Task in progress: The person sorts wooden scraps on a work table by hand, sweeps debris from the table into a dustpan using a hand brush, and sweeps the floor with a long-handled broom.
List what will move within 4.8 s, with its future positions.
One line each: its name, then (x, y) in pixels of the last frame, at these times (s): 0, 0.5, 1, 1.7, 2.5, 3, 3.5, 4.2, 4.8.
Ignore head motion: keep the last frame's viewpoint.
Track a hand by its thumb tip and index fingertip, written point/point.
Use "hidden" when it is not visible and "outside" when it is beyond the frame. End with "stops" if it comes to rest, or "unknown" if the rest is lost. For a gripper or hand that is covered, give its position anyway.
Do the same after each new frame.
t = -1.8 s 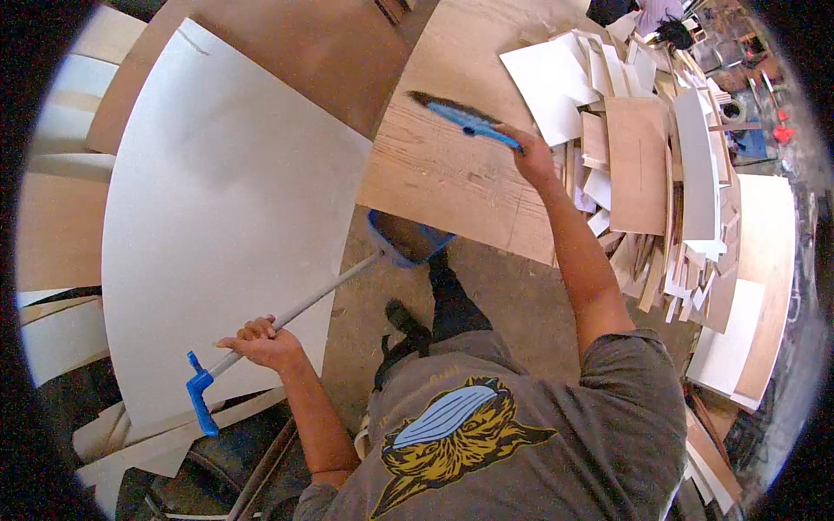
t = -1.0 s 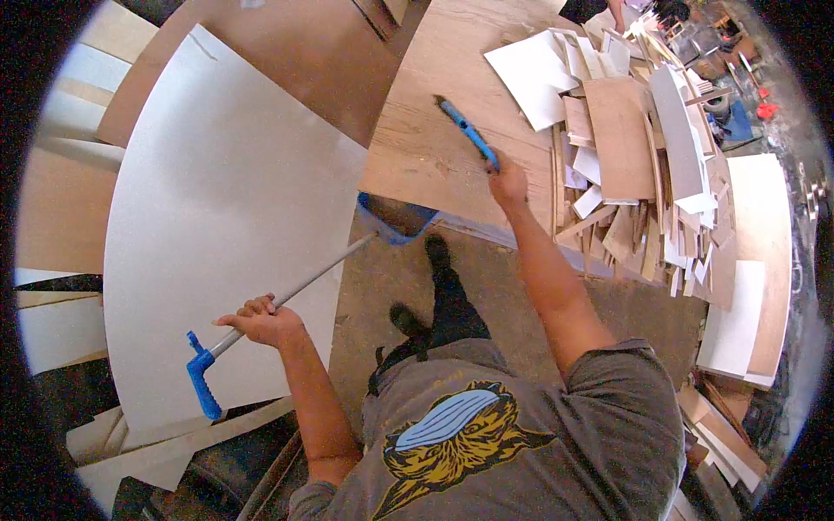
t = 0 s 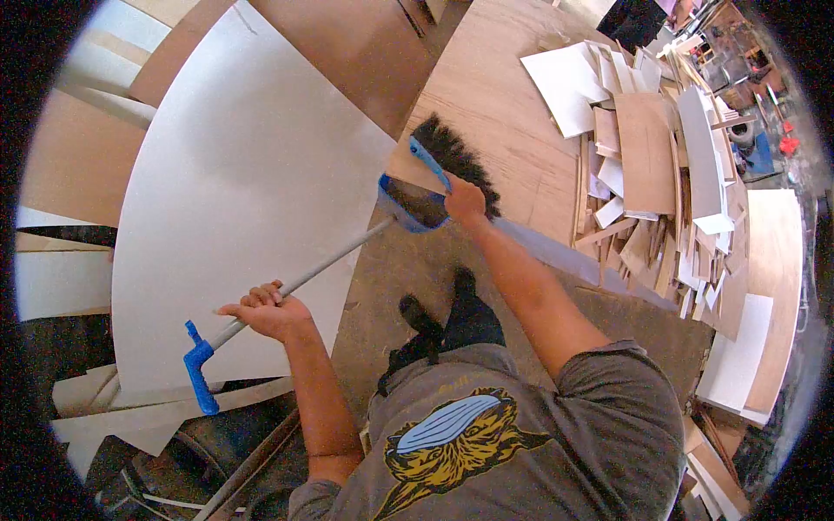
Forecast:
blue long-handled dustpan: (412, 204) (406, 218) (412, 209) (416, 209) (410, 211) (408, 218) (389, 217) (366, 109) (389, 47)
blue brush with black bristles: (446, 159) (406, 187) (469, 138) (443, 153) (474, 132) (393, 198) (405, 194) (508, 109) (450, 84)
left hand: (217, 312)/(252, 308) (219, 307)/(257, 309) (217, 306)/(254, 306) (216, 310)/(253, 308) (210, 310)/(247, 310) (210, 298)/(246, 298) (198, 299)/(234, 300) (195, 179)/(223, 187) (238, 60)/(257, 69)
right hand: (449, 188)/(446, 174) (425, 216)/(414, 198) (489, 162)/(482, 146) (476, 176)/(460, 158) (497, 164)/(490, 145) (426, 222)/(415, 199) (422, 219)/(411, 205) (510, 129)/(519, 125) (438, 104)/(443, 95)

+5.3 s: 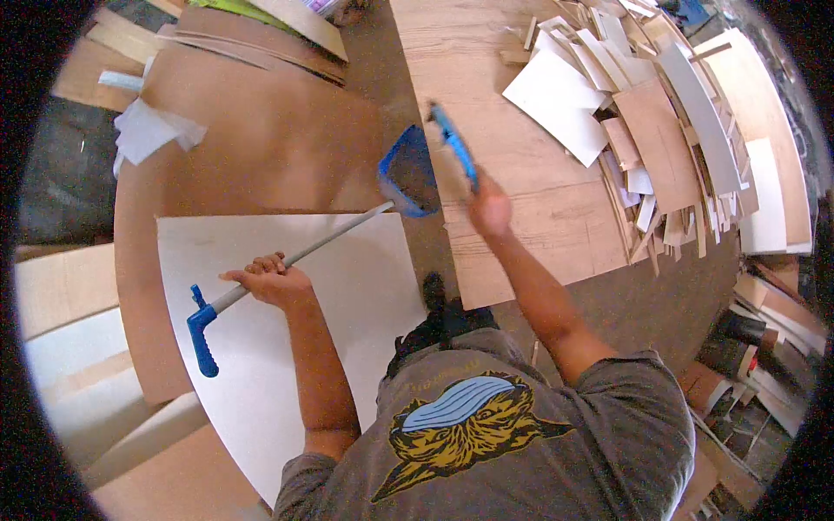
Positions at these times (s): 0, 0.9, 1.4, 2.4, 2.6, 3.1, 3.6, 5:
blue long-handled dustpan: (409, 173) (441, 138) (430, 92) (417, 38) (404, 19) outside outside outside
blue brush with black bristles: (455, 146) (489, 116) (484, 78) (458, 32) (473, 7) (440, 16) outside outside
left hand: (224, 278)/(256, 274) (267, 134)/(294, 146) (273, 71)/(293, 85) outside/(316, 6) outside outside outside outside
right hand: (475, 185)/(476, 168) (478, 138)/(483, 120) (467, 91)/(474, 79) (444, 46)/(453, 35) (465, 29)/(475, 17) (424, 33)/(430, 22) (448, 1)/outside outside

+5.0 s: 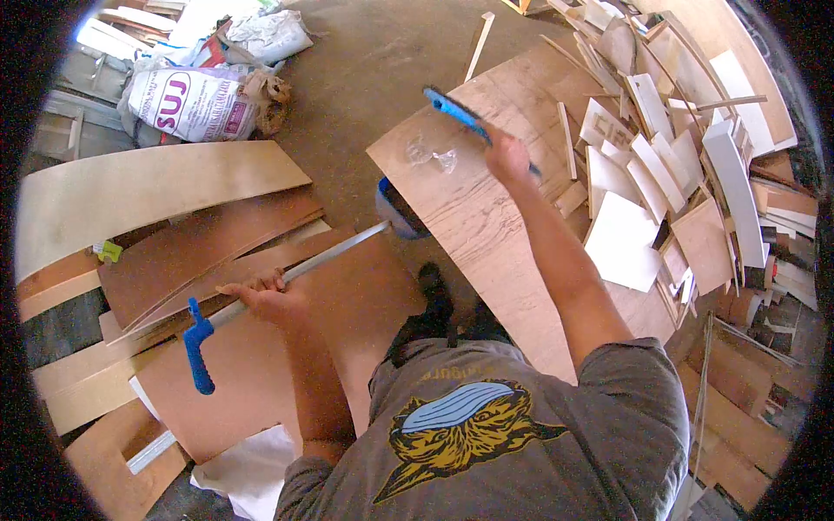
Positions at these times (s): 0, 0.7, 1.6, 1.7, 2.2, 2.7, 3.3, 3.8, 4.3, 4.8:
blue long-handled dustpan: (397, 211) (397, 224) (402, 233) (402, 234) (396, 248) (427, 265) (427, 292) (418, 261) (387, 239) (362, 209)
blue brush with black bristles: (465, 117) (411, 174) (467, 122) (486, 121) (403, 215) (517, 195) (420, 238) (453, 199) (394, 188) (434, 167)
left hand: (222, 292)/(253, 290) (191, 332)/(226, 324) (198, 355)/(234, 352) (200, 355)/(236, 351) (197, 366)/(230, 361) (221, 381)/(257, 382) (219, 398)/(253, 391) (204, 374)/(225, 365) (184, 346)/(198, 330) (172, 323)/(203, 320)
right hand: (489, 144)/(480, 126) (428, 203)/(415, 190) (499, 146)/(486, 127) (508, 146)/(499, 128) (427, 237)/(410, 222) (541, 239)/(535, 216) (430, 270)/(420, 252) (465, 235)/(457, 214) (432, 223)/(421, 201) (440, 203)/(434, 186)

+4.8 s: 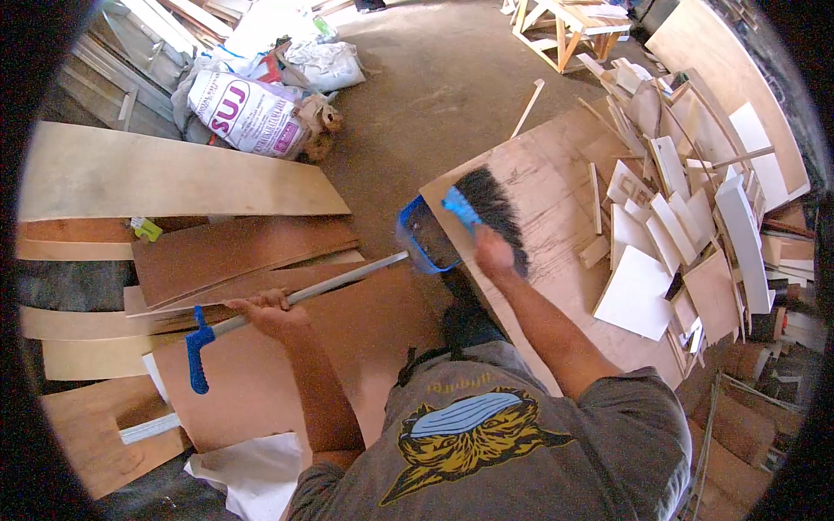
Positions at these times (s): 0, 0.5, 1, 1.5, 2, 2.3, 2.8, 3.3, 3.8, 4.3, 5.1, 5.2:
blue long-handled dustpan: (427, 237) (410, 183) (419, 123) (461, 98) (446, 47) (451, 30) (499, 6) outside (413, 14) (436, 50) (481, 83) (480, 81)
blue brush with black bristles: (481, 212) (423, 168) (468, 126) (507, 145) (482, 94) (494, 82) (528, 53) (479, 19) (441, 36) (473, 110) (514, 199) (515, 199)
left hand: (228, 305)/(260, 309) (221, 253)/(250, 256) (243, 138)/(268, 149) (297, 54)/(312, 73) (339, 5)/(342, 22) outside/(364, 7) outside outside outside/(377, 4) (404, 7)/(412, 10) (404, 13)/(400, 27) (401, 14)/(397, 29)
right hand: (483, 244)/(479, 229) (445, 192)/(442, 176) (481, 137)/(486, 128) (514, 154)/(521, 146) (468, 94)/(478, 92) (478, 80)/(489, 78) (520, 50)/(529, 50) (479, 12)/(488, 14) (443, 24)/(452, 27) (482, 101)/(489, 106) (547, 198)/(555, 205) (551, 195)/(560, 201)

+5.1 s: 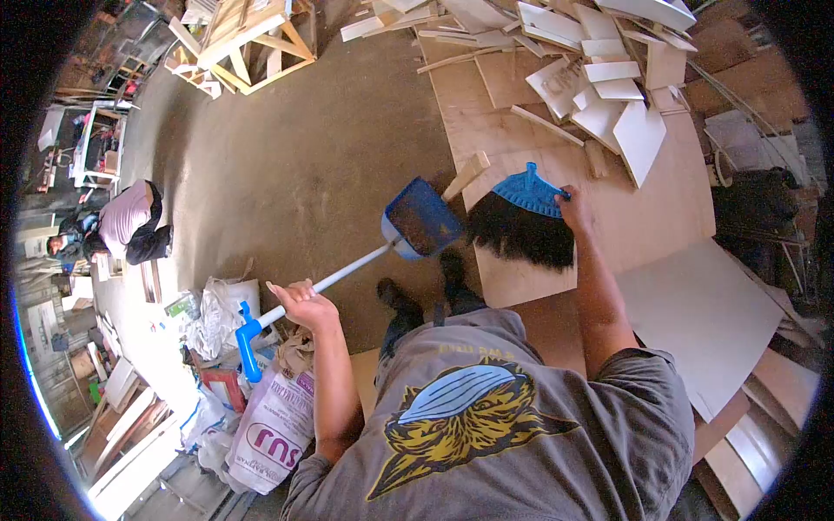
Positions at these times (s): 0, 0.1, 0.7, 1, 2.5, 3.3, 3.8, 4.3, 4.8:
blue long-handled dustpan: (421, 220) (416, 218) (387, 233) (403, 254) (495, 330) (596, 333) (652, 314) (709, 283) (733, 240)
long wooden pole with T-shaped head: (464, 178) (464, 178) (417, 217) (429, 260) (553, 407) (639, 453) (702, 423) (768, 345) (790, 297)
left hand: (268, 289)/(294, 303) (269, 293)/(295, 306) (263, 299)/(278, 308) (273, 291)/(285, 302) (366, 328)/(375, 350) (546, 340)/(536, 358) (689, 278)/(669, 300) (765, 202)/(755, 219) (776, 167)/(769, 184)
right hand: (556, 196)/(563, 189) (553, 188)/(559, 180) (435, 190)/(435, 205) (452, 242)/(445, 256) (577, 451)/(569, 444) (648, 491)/(646, 485) (713, 457)/(710, 453) (783, 368)/(780, 366) (804, 315)/(801, 314)

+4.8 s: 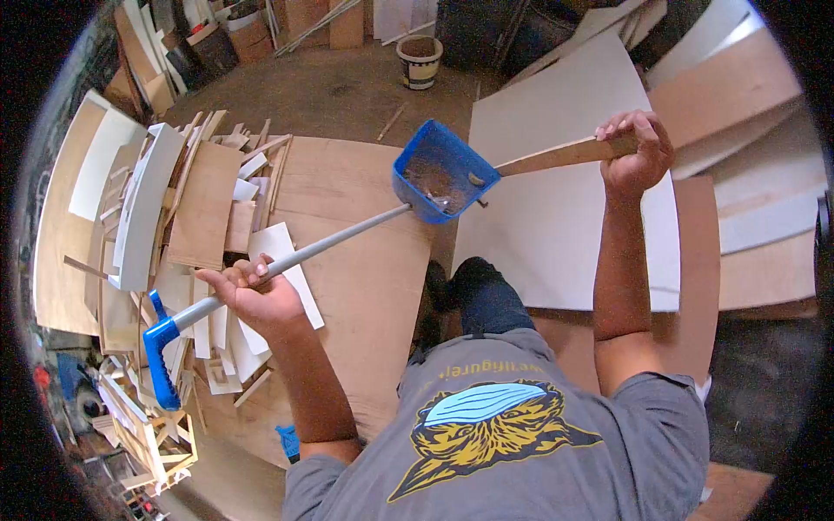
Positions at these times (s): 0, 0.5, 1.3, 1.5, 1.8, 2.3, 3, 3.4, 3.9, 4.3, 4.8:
blue long-handled dustpan: (442, 172) (362, 135) (321, 152) (319, 162) (314, 174) stops
long wooden pole with T-shaped head: (566, 155) (438, 41) (386, 27) (383, 18) (378, 7) (360, 13) (338, 12) (325, 39) (313, 74) (311, 98) (277, 85)
short thin wooden strip: (390, 124) (390, 124) (390, 124) (390, 124) (390, 124) (390, 124) (390, 124) (390, 124) (390, 124) (392, 120) (327, 89)
left hand: (197, 274)/(235, 290) (190, 227)/(228, 228) (229, 125)/(245, 134) (260, 121)/(269, 131) (256, 121)/(258, 130) (260, 134)/(277, 139) (316, 93)/(319, 120) (340, 58)/(331, 66) (310, 69)/(305, 76) (315, 95)/(313, 102) (296, 79)/(295, 85)
right hand: (639, 118)/(630, 126) (461, 7)/(457, 12) outside/(390, 5) outside/(379, 4) outside (346, 1)/(351, 6) (331, 10)/(335, 13) (323, 9)/(317, 12) (370, 100)/(367, 100) (390, 121)/(387, 121) (339, 83)/(337, 83)

